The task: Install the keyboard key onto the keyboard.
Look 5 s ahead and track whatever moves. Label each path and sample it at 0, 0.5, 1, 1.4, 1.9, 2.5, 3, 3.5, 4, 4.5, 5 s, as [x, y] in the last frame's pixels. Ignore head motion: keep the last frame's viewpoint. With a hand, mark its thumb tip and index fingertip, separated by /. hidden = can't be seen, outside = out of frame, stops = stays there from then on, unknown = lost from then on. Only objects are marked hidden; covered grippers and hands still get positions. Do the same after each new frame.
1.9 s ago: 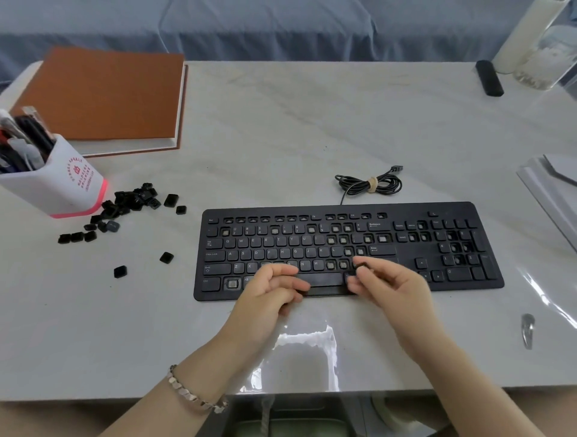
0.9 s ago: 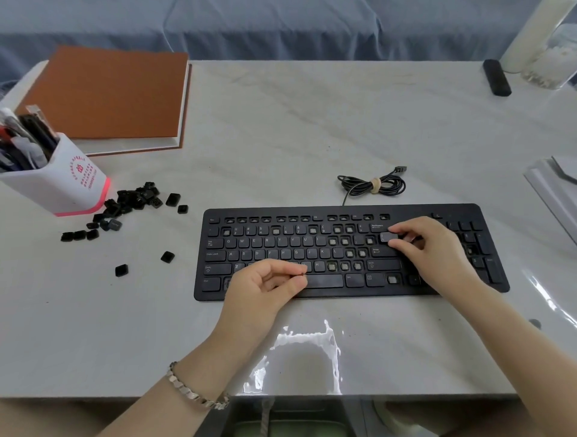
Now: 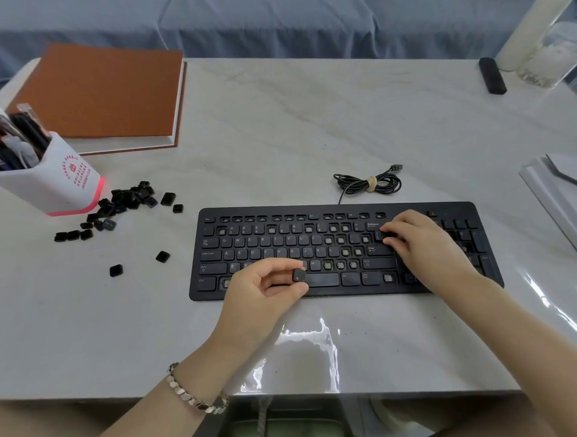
small black keycap: [299, 275] [284, 280] [283, 281] [283, 281] [284, 276] [306, 268] [347, 278] [355, 262] [342, 258] [332, 265] [329, 265]
left hand: [306, 287]/[308, 266] [289, 288]/[292, 270] [290, 290]/[290, 271] [289, 289]/[290, 271] [291, 284]/[292, 266] [315, 279]/[307, 263] [307, 278]/[312, 265] [282, 265]/[279, 242] stops
right hand: [387, 239]/[382, 230] [387, 238]/[383, 230] [385, 232]/[380, 224] [392, 243]/[387, 235] [384, 251]/[380, 236] [351, 255]/[346, 263] [344, 279]/[337, 264] [356, 262]/[350, 251] [341, 264]/[337, 250] [336, 270]/[327, 259] [333, 267]/[326, 257]

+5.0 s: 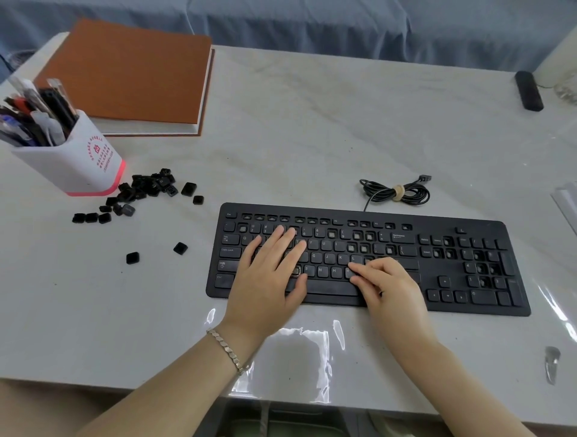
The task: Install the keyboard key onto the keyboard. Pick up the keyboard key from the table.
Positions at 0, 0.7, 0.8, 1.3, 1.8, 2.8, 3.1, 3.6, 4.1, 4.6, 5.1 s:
small black keycap: [133, 258] [133, 258] [133, 258] [131, 264] [130, 271] [235, 274] [246, 276] [276, 296] [287, 299] [289, 299] [277, 293]
small black keycap: [180, 248] [180, 248] [180, 248] [180, 248] [202, 253] [278, 271] [286, 276] [383, 279] [378, 273] stops
left hand: [301, 269]/[300, 244] [301, 270]/[301, 244] [302, 270]/[301, 246] [152, 262]/[152, 235] [133, 274]/[141, 262] [239, 285]/[245, 258] [247, 285]/[256, 260] [276, 303]/[287, 284] [285, 307]/[297, 286] [286, 307]/[298, 287] [279, 293]/[292, 279]
right hand: [354, 275]/[348, 264] [352, 277]/[350, 268] [351, 279]/[348, 268] [271, 263]/[261, 258] [192, 255]/[180, 251] [287, 279]/[267, 261] [293, 283]/[275, 262] [370, 284]/[371, 267] [374, 275]/[370, 265] [376, 276]/[371, 267] [376, 286]/[374, 271]

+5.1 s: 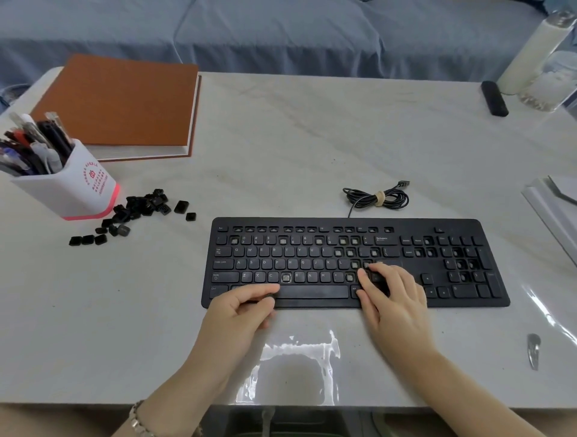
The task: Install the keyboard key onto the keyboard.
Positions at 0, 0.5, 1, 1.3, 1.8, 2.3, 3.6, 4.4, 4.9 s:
small black keycap: [269, 298] [273, 278] [274, 277] [274, 278] [286, 276] [286, 276] [286, 276] hidden hidden
silver metal hair clip: [533, 351] [533, 351] [533, 351] [533, 351] [533, 351] [533, 351] [533, 351] [536, 342] [526, 340]
left hand: [271, 299]/[282, 284] [281, 283]/[285, 266] [291, 277]/[294, 264] [288, 275]/[292, 262] [293, 277]/[294, 270] [292, 277]/[293, 269] [291, 280]/[282, 291] [309, 285]/[300, 253] [303, 284]/[294, 251]
right hand: [363, 287]/[362, 273] [363, 272]/[361, 260] [363, 272]/[361, 260] [364, 272]/[361, 259] [364, 272]/[361, 260] [364, 272]/[361, 260] [363, 290]/[358, 276] [508, 335]/[525, 318] [505, 334]/[519, 328]

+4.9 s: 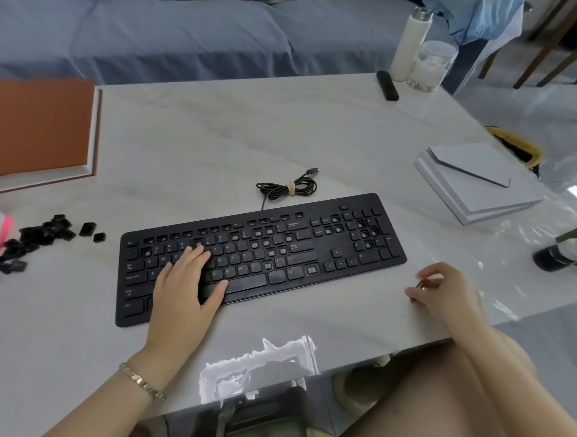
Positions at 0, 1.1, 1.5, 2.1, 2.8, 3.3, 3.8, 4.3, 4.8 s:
small black keycap: hidden [206, 278] [206, 278] [207, 277] [185, 269] [187, 272] [189, 274] hidden hidden
silver metal hair clip: [420, 287] [213, 269] [212, 268] [210, 268] [224, 263] [222, 264] [219, 265] [227, 269] [271, 301]
small black keycap: [205, 277] [205, 277] [205, 277] [205, 277] [205, 277] [205, 277] [211, 273] [214, 274] [192, 264]
left hand: [223, 281]/[211, 252] [203, 280]/[194, 268] [200, 282]/[191, 267] [203, 276]/[200, 270] [189, 268]/[185, 264] [181, 267]/[195, 268] [215, 274]/[214, 269] [214, 274]/[212, 270] [215, 255]/[212, 257]
right hand: [406, 287]/[415, 279] [205, 257]/[206, 258] [234, 291]/[223, 279] [204, 262]/[218, 266] [221, 256]/[225, 265] [215, 253]/[218, 258] [215, 260]/[223, 268] [222, 257]/[228, 266] [266, 291]/[257, 295]

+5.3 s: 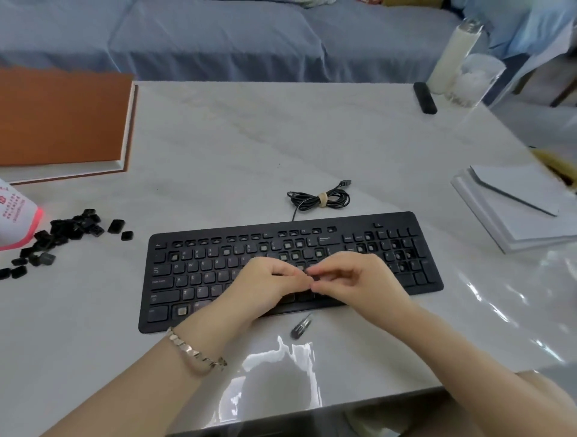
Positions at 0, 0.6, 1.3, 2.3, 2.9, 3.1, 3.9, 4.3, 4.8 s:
small black keycap: hidden hidden hidden [288, 287] [270, 279] [270, 274] [242, 287] [238, 286] hidden
small black keycap: [309, 274] [401, 237] [396, 242] stops
left hand: [315, 277]/[316, 285] [302, 258]/[317, 249] [303, 266]/[318, 252] [284, 298]/[299, 273] [210, 287]/[205, 261] [210, 288]/[203, 261] [222, 295]/[201, 262] [203, 286]/[200, 263] [66, 246]/[62, 215]
right hand: [310, 289]/[303, 273] [395, 242]/[395, 232] [390, 248]/[389, 240] [286, 288]/[286, 271] [268, 285]/[261, 272] [268, 277]/[264, 267] [244, 289]/[240, 284] [239, 281]/[241, 285] [119, 240]/[107, 212]

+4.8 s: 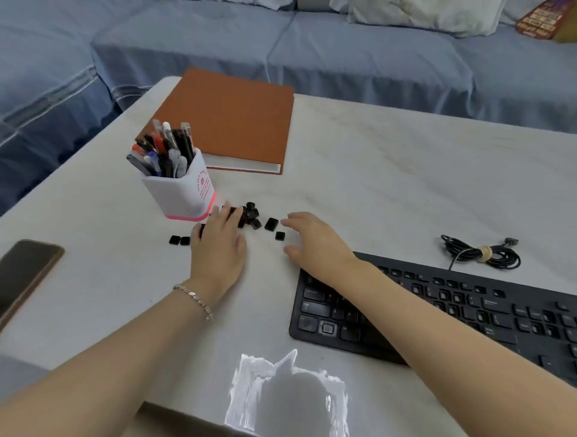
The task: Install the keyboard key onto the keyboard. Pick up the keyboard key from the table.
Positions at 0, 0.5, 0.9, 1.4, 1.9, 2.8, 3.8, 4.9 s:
wide black keycap: [271, 224] [273, 247] [274, 258] [262, 251] [292, 263] [398, 324] [516, 379] [505, 370]
small black keycap: [280, 235] [277, 253] [274, 267] [284, 273] [297, 280] hidden [573, 399] hidden
small black keycap: hidden [250, 240] [234, 264] [213, 279] [220, 296] hidden hidden hidden
left hand: [237, 233]/[239, 205] [250, 245]/[247, 244] [236, 269]/[229, 266] [218, 279]/[224, 273] [216, 293]/[234, 296] [389, 323]/[392, 353] [439, 344]/[463, 350] [428, 335]/[443, 347]
right hand: [284, 241]/[277, 212] [272, 246]/[270, 241] [263, 270]/[268, 251] [271, 253]/[267, 246] [284, 263]/[281, 263] [404, 341]/[398, 313] [506, 390]/[523, 376] [505, 378]/[502, 351]

